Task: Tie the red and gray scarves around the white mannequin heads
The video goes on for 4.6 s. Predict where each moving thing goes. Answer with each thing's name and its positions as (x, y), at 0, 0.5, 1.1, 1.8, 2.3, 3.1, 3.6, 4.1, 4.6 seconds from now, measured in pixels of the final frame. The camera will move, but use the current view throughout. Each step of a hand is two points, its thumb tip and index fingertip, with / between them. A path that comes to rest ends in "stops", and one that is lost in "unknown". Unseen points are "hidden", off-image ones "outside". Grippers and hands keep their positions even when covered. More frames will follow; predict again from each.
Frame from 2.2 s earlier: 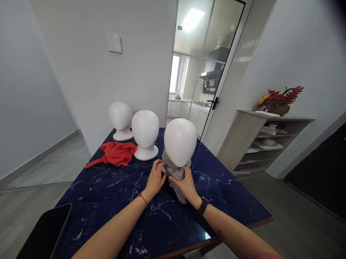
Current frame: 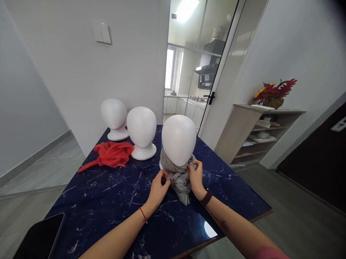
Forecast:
left hand: (169, 180)/(169, 179) (171, 188)/(175, 186) (178, 187)/(178, 180) (163, 180)/(166, 176) (171, 181)/(172, 182) (161, 175)/(162, 162) (165, 180)/(168, 163) (165, 180)/(173, 167) (170, 181)/(176, 180)
right hand: (189, 166)/(193, 164) (190, 165)/(193, 163) (189, 164)/(192, 163) (192, 164)/(195, 163) (194, 161)/(195, 160) (194, 159)/(194, 150) (191, 162)/(188, 160) (178, 165)/(182, 155) (172, 161)/(179, 152)

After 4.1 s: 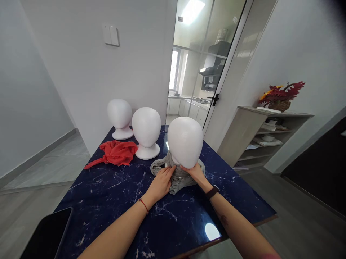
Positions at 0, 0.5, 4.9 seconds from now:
gray scarf: (179, 178) (179, 178) (154, 165)
white mannequin head: (185, 145) (184, 144) (221, 143)
left hand: (169, 179)/(177, 167) (174, 181)/(180, 181) (148, 133)/(155, 134)
right hand: (181, 166)/(186, 156) (176, 161)/(183, 152) (197, 158)/(205, 150)

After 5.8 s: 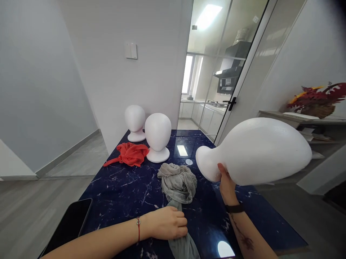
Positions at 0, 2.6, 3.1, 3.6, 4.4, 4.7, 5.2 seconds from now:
gray scarf: (178, 187) (175, 186) (175, 186) (175, 186) (159, 185) (141, 177) (144, 177)
white mannequin head: (258, 152) (125, 132) stops
white mannequin head: (158, 136) hidden hidden (101, 161) stops
coral red scarf: (131, 154) (152, 178) (155, 175) (153, 177) (156, 149) stops
left hand: (184, 233)/(183, 230) (151, 195)/(150, 183) (150, 188)/(150, 176) (147, 181)/(140, 166) (156, 164)/(157, 155) (165, 191)/(173, 186) (167, 194)/(173, 190)

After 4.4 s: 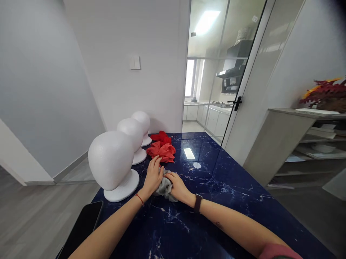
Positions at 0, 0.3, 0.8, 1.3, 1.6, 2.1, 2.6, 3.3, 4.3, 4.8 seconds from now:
gray scarf: (165, 188) (148, 180) stops
left hand: (161, 167)/(162, 158) (171, 194)/(178, 188) (173, 196)/(178, 193) (173, 196)/(178, 193) (174, 197)/(177, 196) (174, 199)/(178, 198) (174, 200)/(178, 201) (171, 198)/(175, 196) (174, 198)/(178, 196) (174, 197)/(178, 195)
right hand: (167, 186)/(162, 179) (163, 185)/(159, 172) (175, 191)/(175, 194) (177, 193)/(173, 194) (177, 196)/(175, 198) (178, 198)/(177, 201) (178, 201)/(171, 200) (176, 196)/(174, 197) (175, 196)/(176, 200) (176, 196)/(176, 200)

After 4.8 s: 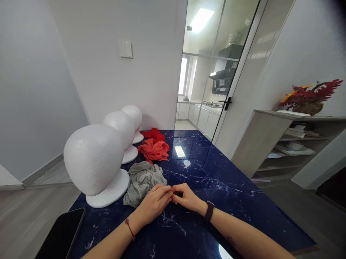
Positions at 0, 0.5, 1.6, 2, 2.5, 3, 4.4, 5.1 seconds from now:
left hand: (170, 198)/(174, 196) (169, 198)/(173, 197) (170, 199)/(173, 200) (168, 201)/(175, 198) (170, 201)/(175, 200) (168, 200)/(175, 197) (167, 195)/(171, 195) (161, 189)/(165, 184)
right hand: (171, 197)/(172, 201) (172, 197)/(174, 200) (173, 198)/(176, 201) (172, 198)/(173, 202) (173, 199)/(173, 202) (173, 199)/(171, 202) (168, 195)/(169, 197) (169, 188)/(170, 191)

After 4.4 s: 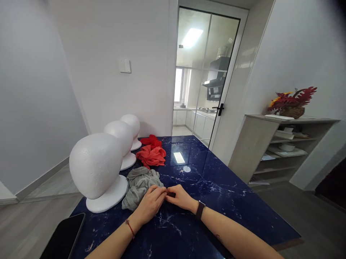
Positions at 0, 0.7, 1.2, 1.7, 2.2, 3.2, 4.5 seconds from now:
gray scarf: (141, 184) (141, 184) (141, 184) (141, 184) (141, 184) (148, 188) (150, 192)
left hand: (164, 197)/(168, 197) (158, 191)/(162, 187) (161, 194)/(162, 195) (162, 198)/(168, 196) (155, 192)/(160, 191) (147, 188)/(152, 176) (152, 191)/(157, 182)
right hand: (165, 197)/(166, 200) (165, 191)/(167, 194) (165, 190)/(167, 195) (166, 197)/(168, 204) (163, 208)/(166, 212) (163, 200)/(168, 207) (168, 183)/(170, 192)

